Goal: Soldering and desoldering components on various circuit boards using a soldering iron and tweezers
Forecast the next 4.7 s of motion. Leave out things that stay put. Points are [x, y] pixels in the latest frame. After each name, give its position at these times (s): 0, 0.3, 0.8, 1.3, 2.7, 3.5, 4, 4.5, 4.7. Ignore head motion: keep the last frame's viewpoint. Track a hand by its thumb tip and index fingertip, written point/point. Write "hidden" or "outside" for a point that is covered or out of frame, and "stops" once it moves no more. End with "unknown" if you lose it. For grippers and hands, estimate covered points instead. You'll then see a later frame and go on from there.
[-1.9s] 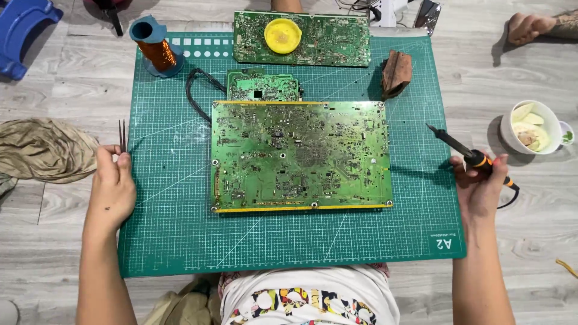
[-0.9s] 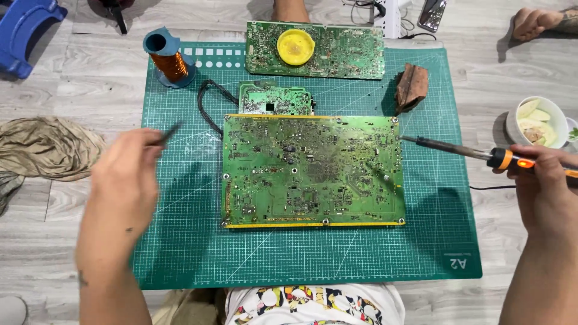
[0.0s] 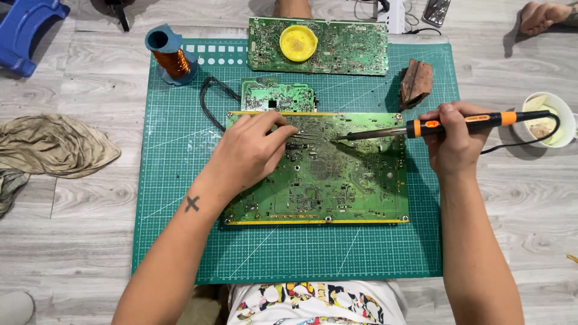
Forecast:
thin metal tweezers: [294, 135] [301, 138] [304, 135] [302, 143] [303, 144] [302, 141] stops
right hand: [449, 107]/[449, 107] [440, 109]/[433, 114] [440, 111]/[434, 114] [440, 113]/[435, 112] [437, 114]/[430, 119] [437, 110]/[431, 112] [436, 110]/[429, 112] [436, 110]/[426, 116] [445, 107]/[439, 104]

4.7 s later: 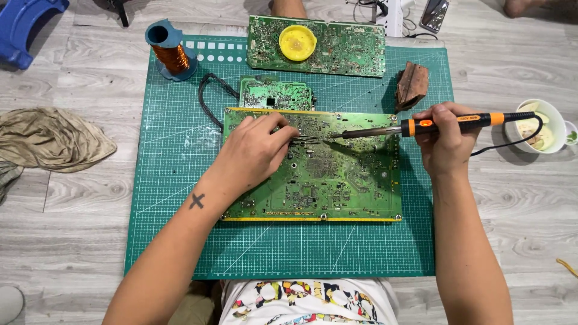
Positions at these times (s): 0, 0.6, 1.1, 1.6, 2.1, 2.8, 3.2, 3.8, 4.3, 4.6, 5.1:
black and orange soldering iron: [433, 125] [429, 124] [424, 129] [429, 131] [427, 136] [439, 136] [443, 134] [435, 127] [433, 129] [446, 127] [458, 126]
thin metal tweezers: [300, 138] [302, 139] [299, 138] [305, 151] [306, 160] [307, 158] [312, 157] [302, 141] [302, 145] [302, 143] [312, 150]
left hand: [285, 141]/[293, 133] [287, 143]/[295, 134] [283, 139]/[291, 135] [293, 151]/[298, 149] [294, 159]/[299, 157] [295, 159]/[301, 152] [299, 158]/[307, 152] [285, 145]/[295, 134] [286, 141]/[295, 138] [285, 146]/[296, 135] [291, 153]/[307, 144]
right hand: [443, 109]/[437, 107] [439, 108]/[435, 108] [431, 110]/[430, 119] [436, 111]/[438, 119] [433, 118]/[434, 123] [448, 119]/[443, 123] [453, 116]/[452, 115] [446, 111]/[440, 107] [445, 107]/[441, 115] [459, 107]/[457, 107] [477, 103]/[479, 104]

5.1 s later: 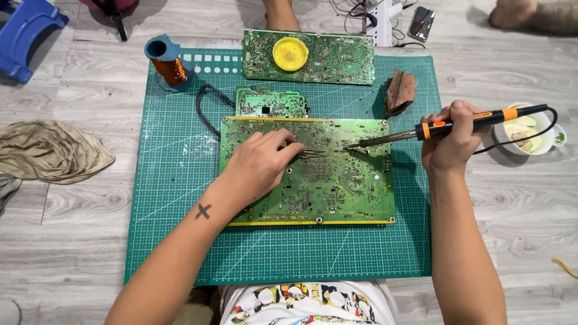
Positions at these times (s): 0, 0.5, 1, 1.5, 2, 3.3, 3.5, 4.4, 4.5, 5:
black and orange soldering iron: [445, 126] [442, 126] [442, 127] [426, 129] [413, 134] stops
thin metal tweezers: [305, 153] [302, 147] [301, 146] [294, 155] [293, 154] [290, 155] [291, 156] [295, 152] stops
left hand: [285, 156]/[300, 147] [280, 151]/[295, 140] [282, 149]/[293, 140] [281, 154]/[288, 147] [279, 155]/[283, 152] [278, 155]/[281, 151] [278, 154]/[281, 151] [283, 152]/[286, 145] stops
right hand: [461, 105]/[463, 105] [456, 104]/[455, 105] [455, 105]/[456, 103] [436, 114]/[435, 112] [417, 113]/[418, 125] [422, 124]/[422, 125] [417, 125]/[418, 125] [420, 121]/[417, 122] stops

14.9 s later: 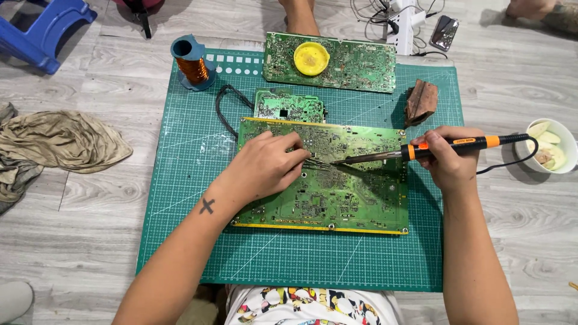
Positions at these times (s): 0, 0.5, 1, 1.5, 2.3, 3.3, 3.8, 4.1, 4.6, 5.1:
thin metal tweezers: [311, 160] [308, 159] [310, 158] [314, 159] [315, 159] [314, 160] [313, 159] [309, 156] [297, 154] [304, 155]
left hand: [299, 162]/[301, 155] [296, 160]/[302, 152] [298, 158]/[301, 152] [300, 160]/[306, 152] [303, 160]/[308, 154] [300, 160]/[306, 154] [300, 160]/[303, 154] [296, 157]/[302, 149] [286, 154]/[286, 152] [290, 156]/[295, 150]
right hand: [433, 136]/[424, 140] [432, 138]/[422, 142] [437, 137]/[432, 140] [446, 135]/[438, 135] [437, 133]/[430, 137] [439, 134]/[431, 138] [441, 134]/[431, 139] [439, 134]/[430, 137] [439, 135]/[433, 138] [435, 134]/[427, 138]

